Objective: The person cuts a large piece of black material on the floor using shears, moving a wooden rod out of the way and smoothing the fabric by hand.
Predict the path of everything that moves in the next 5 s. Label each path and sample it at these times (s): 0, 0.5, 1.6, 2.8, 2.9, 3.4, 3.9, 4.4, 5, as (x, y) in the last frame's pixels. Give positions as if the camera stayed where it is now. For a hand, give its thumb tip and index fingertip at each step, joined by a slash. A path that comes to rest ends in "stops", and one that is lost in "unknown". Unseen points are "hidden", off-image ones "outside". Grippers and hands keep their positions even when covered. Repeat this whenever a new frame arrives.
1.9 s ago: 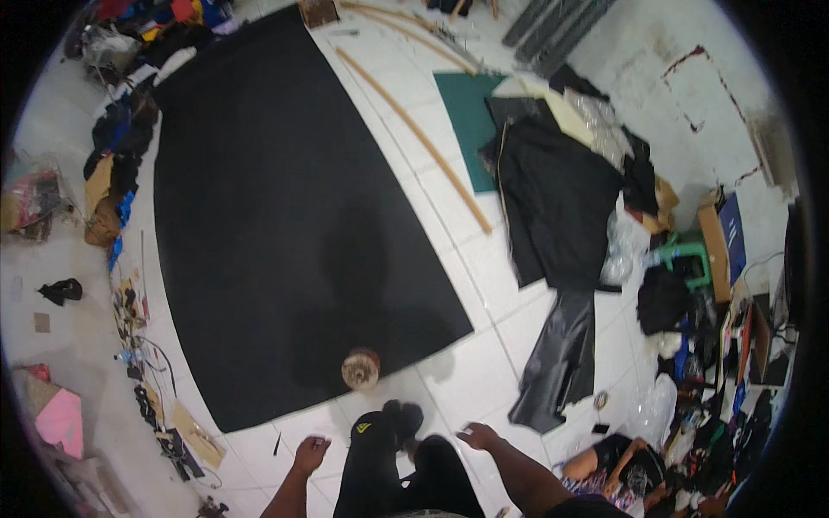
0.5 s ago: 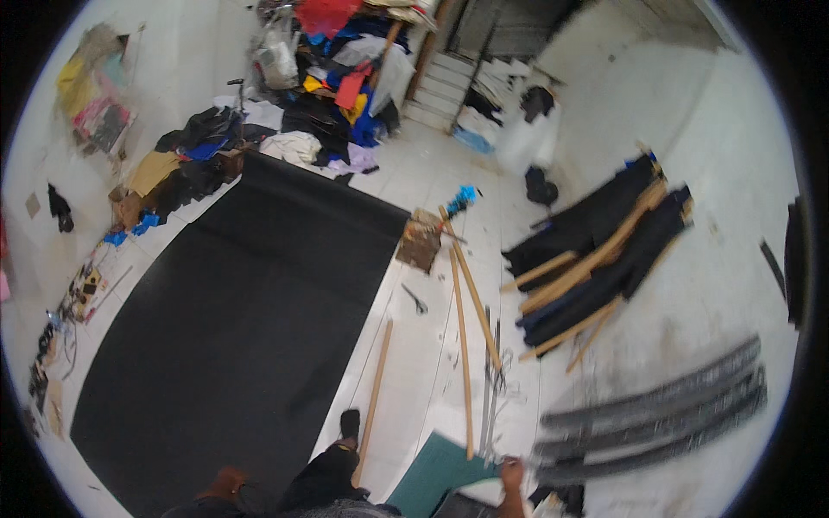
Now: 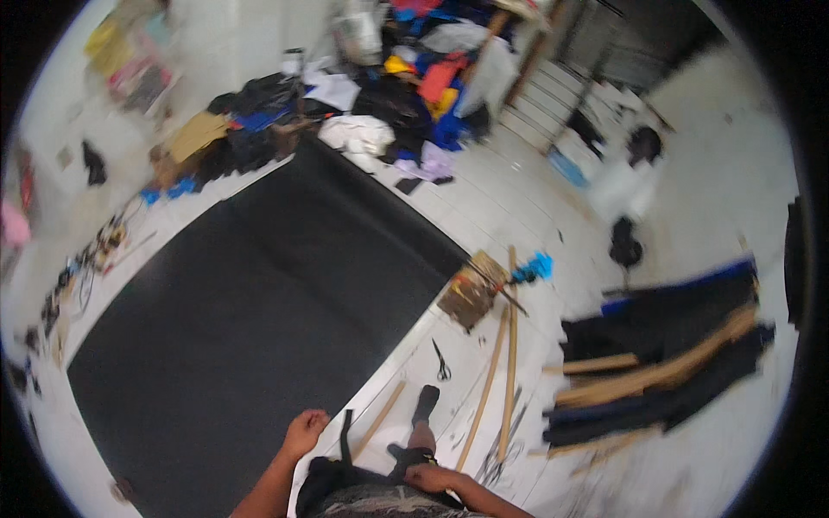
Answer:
large black fabric sheet: (240, 317) (240, 317) (315, 316) (325, 335) (327, 336) (334, 334) (322, 333) (292, 369) (292, 369)
long wooden rod: (376, 425) (376, 425) (376, 425) (376, 425) (376, 425) (376, 425) (376, 425) (354, 461) (295, 424)
left hand: (326, 422)/(322, 418) (435, 477)/(423, 473) (346, 404)/(336, 394) (350, 402)/(338, 394) (350, 403)/(338, 395) (351, 405)/(340, 396) (352, 401)/(342, 394) (332, 428)/(323, 431) (312, 426)/(304, 432)
right hand: (401, 481)/(406, 482) (451, 402)/(458, 405) (357, 311)/(358, 310) (413, 294)/(417, 286) (408, 294)/(412, 285) (394, 285)/(403, 271) (403, 291)/(408, 280) (395, 414)/(381, 414) (377, 384)/(367, 381)

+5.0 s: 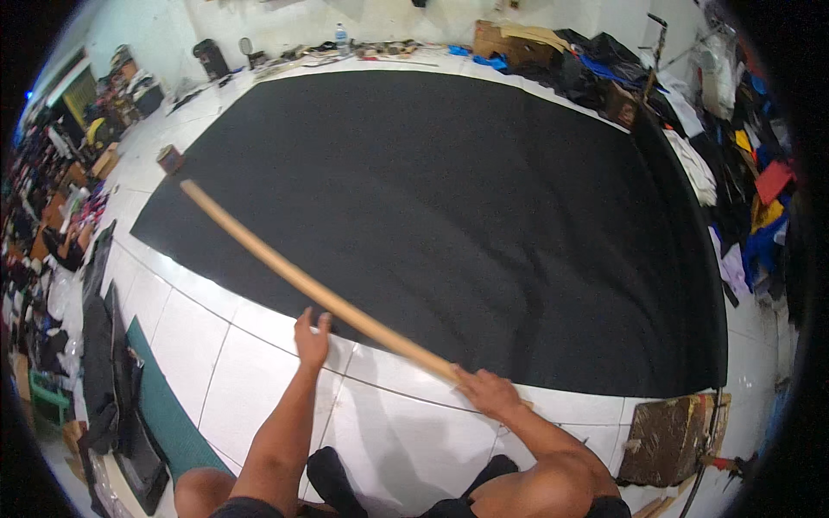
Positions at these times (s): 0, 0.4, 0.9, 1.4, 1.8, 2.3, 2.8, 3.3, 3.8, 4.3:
large black fabric sheet: (408, 207) (408, 207) (408, 207) (408, 207) (408, 207) (484, 225) (445, 265) (434, 226) (399, 216) (429, 235)
long wooden rod: (317, 291) (423, 217) (582, 232) (340, 405) (327, 428) stops
left hand: (325, 317)/(312, 311) (357, 332)/(338, 310) (346, 334)/(329, 312) (242, 296)/(226, 301) (383, 377)/(382, 343) (378, 364)/(381, 341) (299, 325)/(299, 330) (301, 299)/(292, 301) (308, 309)/(293, 308) (320, 314)/(304, 312)
right hand: (460, 389)/(456, 370) (519, 362)/(527, 338) (585, 345)/(598, 328) (446, 453)/(435, 435) (589, 291)/(607, 277) (584, 274)/(599, 265) (606, 384)/(614, 394) (645, 324)/(643, 324) (648, 357)/(644, 356) (626, 374)/(626, 377)

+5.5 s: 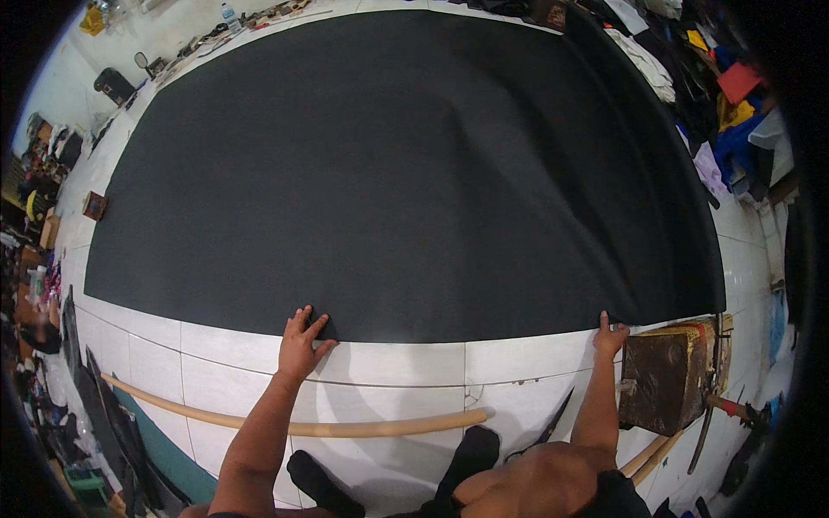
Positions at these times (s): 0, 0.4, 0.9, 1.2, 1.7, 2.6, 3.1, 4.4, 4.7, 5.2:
black shears: (549, 429) (549, 429) (549, 429) (549, 429) (549, 429) hidden hidden (542, 443) (541, 439) (477, 400)
left hand: (334, 345)/(325, 317) (332, 342)/(324, 315) (331, 340)/(321, 313) (364, 318)/(348, 287) (446, 185)/(424, 162) (453, 222)/(425, 200) (460, 226)/(428, 202) (433, 194)/(418, 172) (436, 354)/(441, 325) (450, 343)/(453, 326)
right hand: (606, 315)/(615, 323) (521, 313)/(537, 293) (465, 342)/(459, 326) (463, 345)/(458, 328) (455, 361)/(453, 339) (505, 73)/(517, 71) (440, 56)/(450, 42) (506, 475)/(526, 470) (510, 466)/(529, 463) (469, 429)/(471, 434)

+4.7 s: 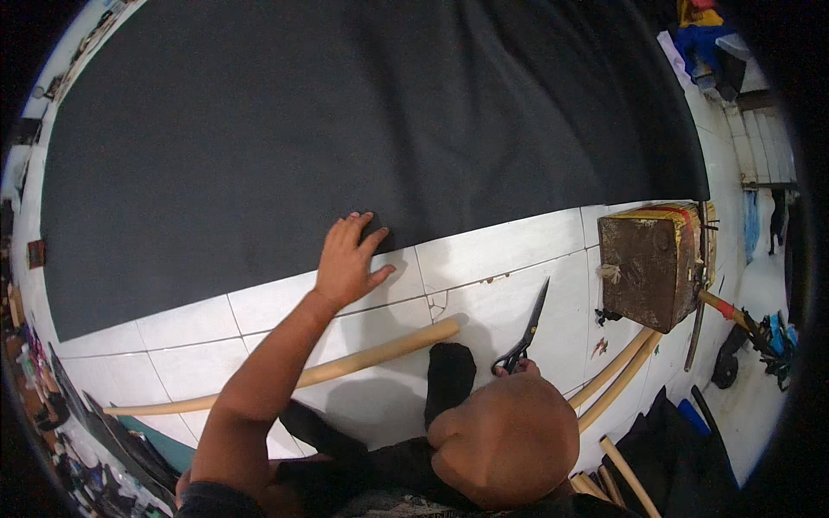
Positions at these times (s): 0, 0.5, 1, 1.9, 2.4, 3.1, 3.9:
large black fabric sheet: (298, 123) (298, 123) (315, 98) (300, 90) (290, 87) (269, 85) (276, 86)
black shears: (527, 337) (453, 320) (449, 299) (431, 257) (428, 232) (428, 219) (407, 168)
left hand: (386, 265)/(382, 231) (399, 249)/(397, 229) (404, 247)/(401, 231) (402, 245)/(404, 240) (400, 247)/(402, 241) (400, 262)/(400, 232) (402, 271)/(398, 234)
right hand: (500, 370)/(519, 363) (444, 343)/(448, 347) (430, 319)/(431, 336) (414, 284)/(421, 305) (411, 258)/(423, 281) (411, 229)/(417, 261) (387, 188)/(400, 216)

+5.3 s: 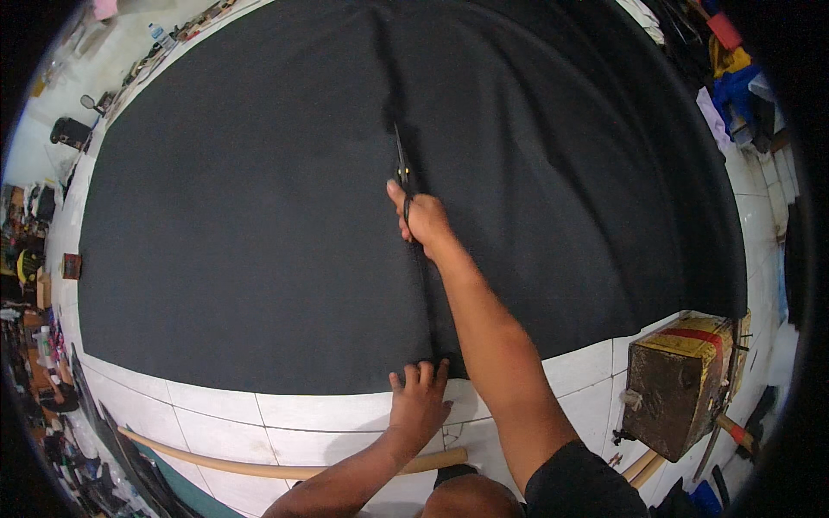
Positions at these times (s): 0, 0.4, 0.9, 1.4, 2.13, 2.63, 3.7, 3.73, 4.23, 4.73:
black shears: (403, 172) (407, 145) (387, 95) (370, 39) (375, 19) (369, 12) outside outside outside outside
left hand: (448, 405)/(444, 362) (444, 319)/(412, 279) (418, 234)/(383, 196) (421, 257)/(384, 222) (424, 266)/(387, 232) (354, 54)/(336, 46) (362, 66)/(340, 58) (363, 66)/(341, 58) (369, 67)/(347, 61) (367, 62)/(345, 54)
right hand: (390, 183)/(403, 214) (396, 159)/(404, 187) (386, 135)/(398, 164) (382, 129)/(396, 157) (368, 39)/(377, 61) (368, 44)/(379, 64) (363, 8)/(372, 21) (363, 5)/(372, 18) outside (473, 108)/(496, 103)

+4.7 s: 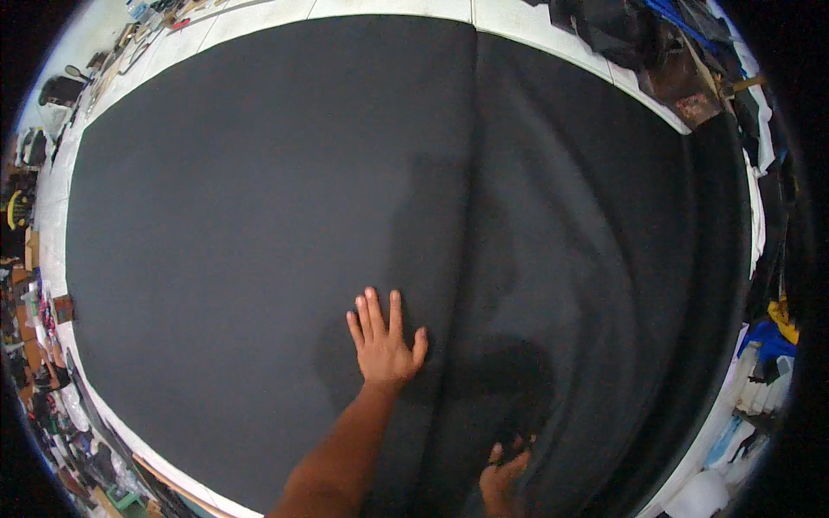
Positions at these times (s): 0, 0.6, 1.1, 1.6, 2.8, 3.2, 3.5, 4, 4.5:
black fabric roll with loose end: (602, 278) (602, 278) (602, 278) (602, 278) (620, 407) (663, 438) (657, 425) (711, 444) outside
black shears: (529, 309) (502, 492) outside outside outside outside outside outside hidden
left hand: (423, 330)/(396, 293) (392, 336)/(367, 298) (269, 499)/(266, 493) (270, 509)/(267, 501) outside outside outside unknown
right hand: (499, 444)/(525, 433) (483, 450)/(510, 450) outside outside outside outside unknown

